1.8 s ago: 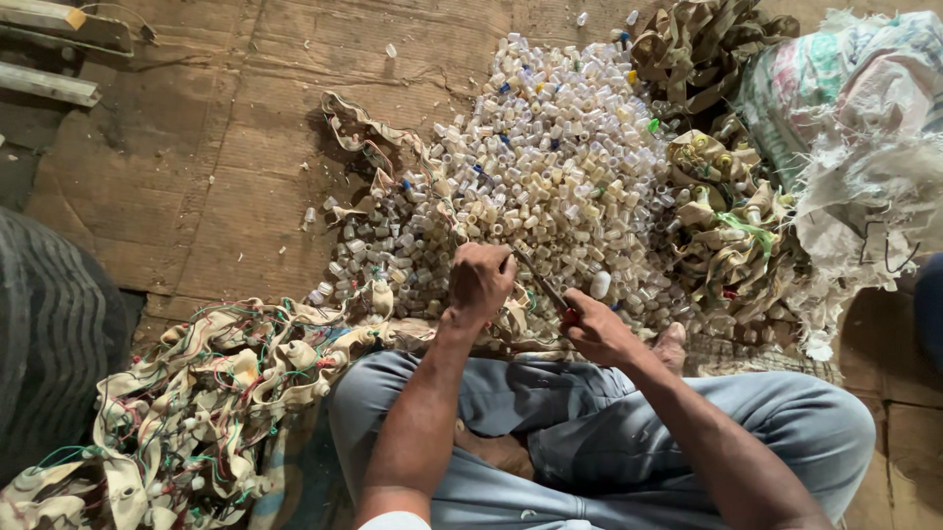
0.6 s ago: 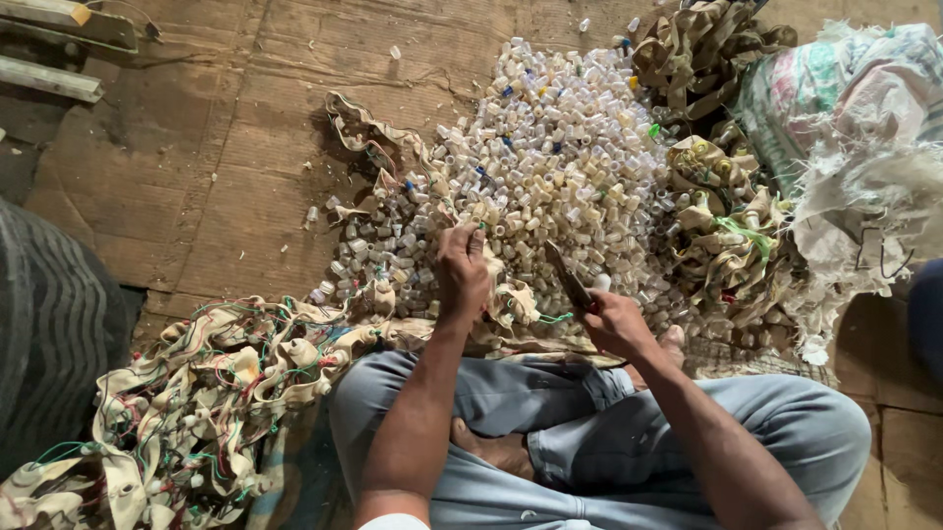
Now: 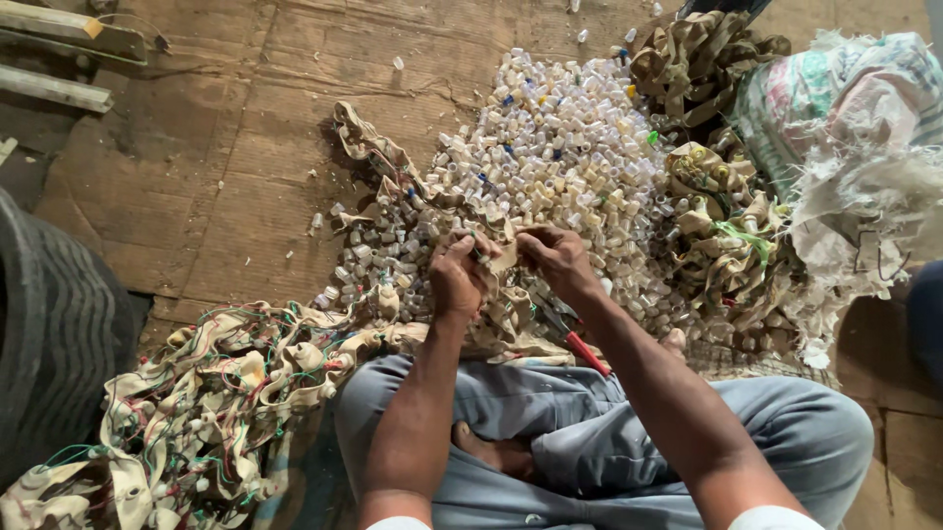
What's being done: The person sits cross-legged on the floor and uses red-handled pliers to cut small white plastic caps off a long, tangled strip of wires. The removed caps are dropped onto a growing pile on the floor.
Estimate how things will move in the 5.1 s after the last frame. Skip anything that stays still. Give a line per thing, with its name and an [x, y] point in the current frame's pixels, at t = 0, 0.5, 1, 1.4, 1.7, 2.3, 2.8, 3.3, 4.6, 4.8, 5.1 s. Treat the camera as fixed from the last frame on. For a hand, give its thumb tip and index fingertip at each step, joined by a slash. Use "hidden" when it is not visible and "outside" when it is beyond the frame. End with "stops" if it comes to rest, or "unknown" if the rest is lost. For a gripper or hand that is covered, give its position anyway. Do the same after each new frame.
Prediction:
red-handled pliers: [570, 336] [570, 336] [570, 336] [565, 324] [575, 318] [552, 312] [575, 312] [574, 305] [570, 295] stops
beige fabric strip with wires and caps: [471, 231] [462, 230] [464, 230] [466, 230] [466, 227] [471, 231] [470, 230] [475, 230] [453, 229] stops
left hand: [468, 235]/[477, 239] [509, 268]/[509, 248] [512, 253]/[508, 249] [505, 252]/[501, 246] [502, 247]/[499, 244] [507, 248]/[507, 253] [507, 246]/[510, 250] [513, 249]/[518, 254] [480, 245]/[485, 234] [491, 244]/[485, 238] [482, 231]/[481, 232]
right hand: [523, 238]/[517, 231] [547, 254]/[534, 243] [556, 279]/[560, 266] [572, 345]/[584, 336] [585, 347]/[587, 340] [562, 344]/[556, 332] [593, 363]/[578, 335] [594, 336]/[589, 339] [559, 316]/[563, 334] [569, 316]/[578, 328] [574, 322]/[581, 326]

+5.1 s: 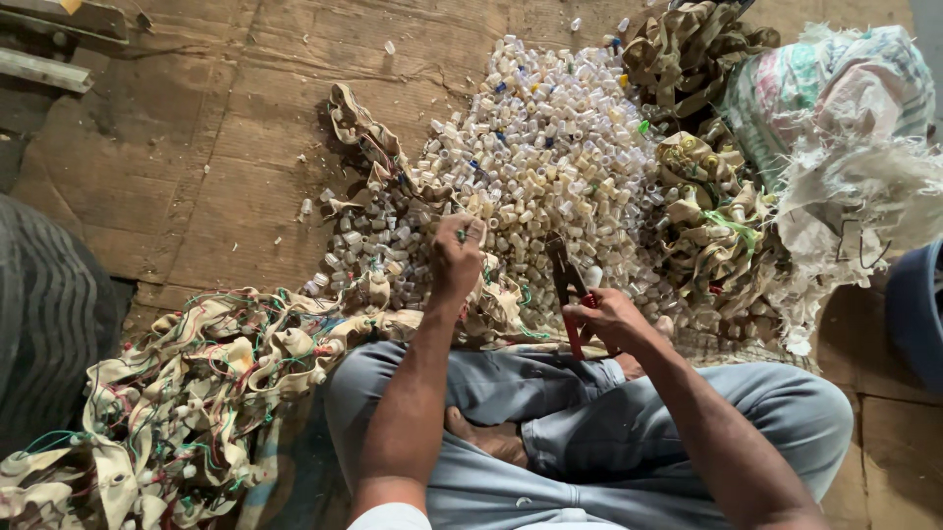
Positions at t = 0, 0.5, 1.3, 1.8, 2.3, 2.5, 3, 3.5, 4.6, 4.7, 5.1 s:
red-handled pliers: [570, 286] [579, 337] [579, 337] [579, 337] [579, 311] [567, 304] [559, 295] [551, 295] stops
beige fabric strip with wires and caps: [454, 212] [455, 220] [473, 244] [462, 250] [460, 240] [462, 239] [456, 236] stops
left hand: [478, 219]/[477, 221] [451, 230]/[470, 232] [511, 285]/[502, 262] [517, 273]/[516, 267] [512, 262]/[511, 259] [510, 260]/[508, 255] [507, 254]/[504, 251] [507, 255]/[504, 247] [511, 264]/[511, 255] stops
right hand: [570, 310]/[577, 315] [536, 259]/[533, 251] [538, 251]/[535, 266] [553, 262]/[542, 256] [575, 319]/[599, 301] [572, 325]/[582, 326] [563, 317]/[567, 322] [566, 329]/[558, 321] [563, 335]/[551, 313] [559, 329]/[552, 318] [547, 315]/[550, 318]

